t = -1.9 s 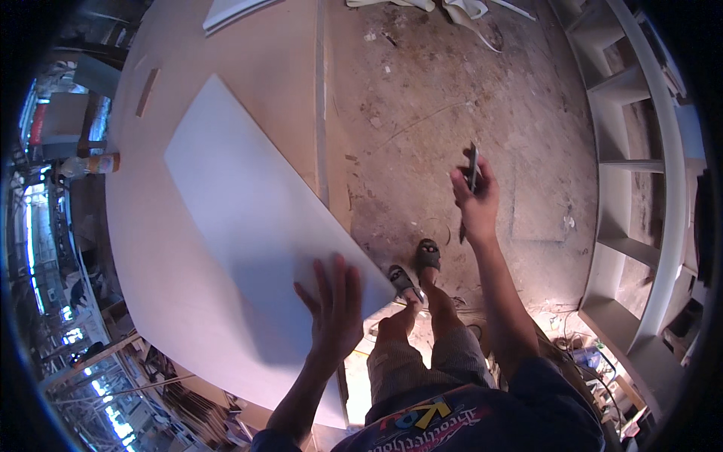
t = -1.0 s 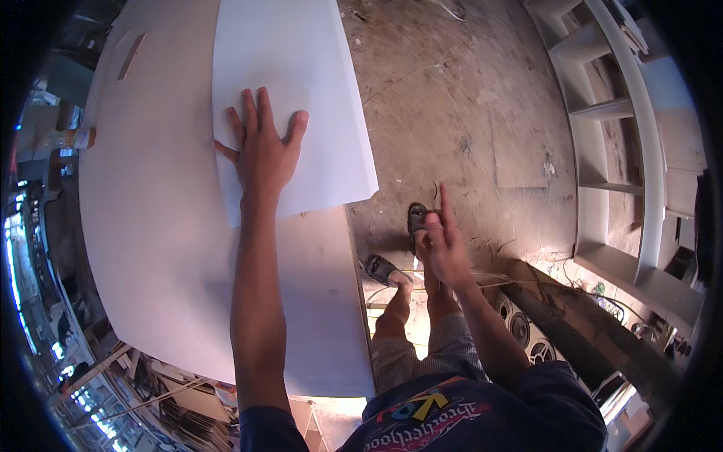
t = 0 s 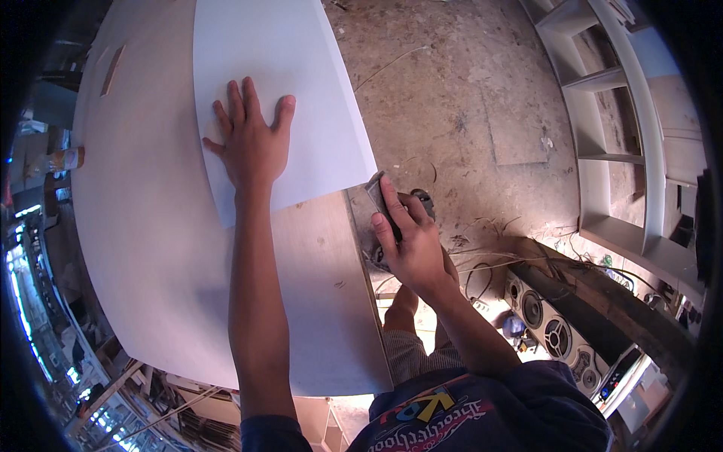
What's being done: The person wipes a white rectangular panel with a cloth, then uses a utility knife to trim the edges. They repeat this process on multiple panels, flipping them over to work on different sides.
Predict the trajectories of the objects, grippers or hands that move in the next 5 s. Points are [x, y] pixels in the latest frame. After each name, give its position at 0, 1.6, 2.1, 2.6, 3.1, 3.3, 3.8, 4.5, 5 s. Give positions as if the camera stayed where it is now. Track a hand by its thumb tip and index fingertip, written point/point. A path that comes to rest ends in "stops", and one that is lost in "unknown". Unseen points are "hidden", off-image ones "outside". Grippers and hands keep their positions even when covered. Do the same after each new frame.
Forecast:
white rectangular panel: hidden [267, 75] [258, 56] [258, 57] [258, 61] [258, 62] [249, 65] [263, 135] [271, 130]
dark utility knife: [385, 208] [341, 75] [319, 30] outside outside outside [409, 65] [499, 210] [422, 164]
thin white edge strip: hidden [381, 124] [380, 107] [343, 53] [296, 17] [346, 2] [396, 75] stops
right hand: [376, 218]/[385, 179] [336, 74]/[348, 53] [316, 27]/[327, 14] outside outside outside [509, 202]/[511, 205] [490, 186]/[486, 183] [417, 171]/[427, 139]

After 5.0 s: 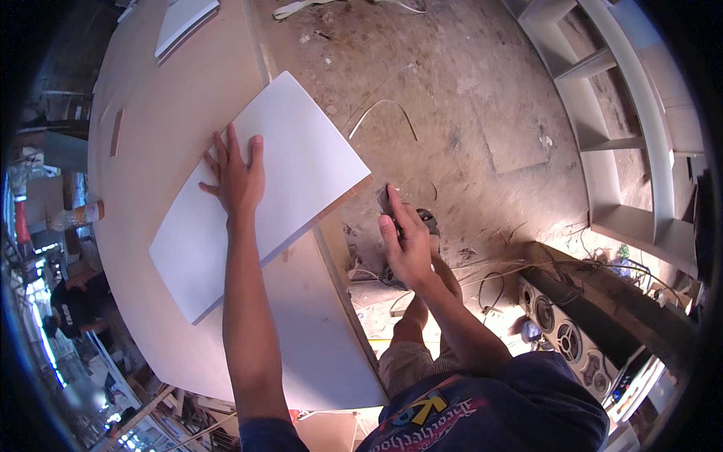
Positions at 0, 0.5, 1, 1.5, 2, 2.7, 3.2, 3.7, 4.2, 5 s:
white rectangular panel: [260, 192] [267, 200] [275, 209] [283, 219] [282, 218] [276, 216] [266, 218] [249, 220] [213, 221] [207, 189]
dark utility knife: [389, 211] [374, 204] [377, 197] [414, 256] [399, 280] [386, 220] [408, 128] [523, 251] [483, 144] [342, 45]
right hand: [384, 219]/[392, 186] [365, 210]/[383, 179] [374, 196]/[389, 169] [415, 268]/[411, 240] [400, 294]/[400, 260] [383, 224]/[384, 197] [407, 91]/[391, 109] [508, 223]/[505, 229] [457, 123]/[457, 126] [309, 54]/[314, 39]

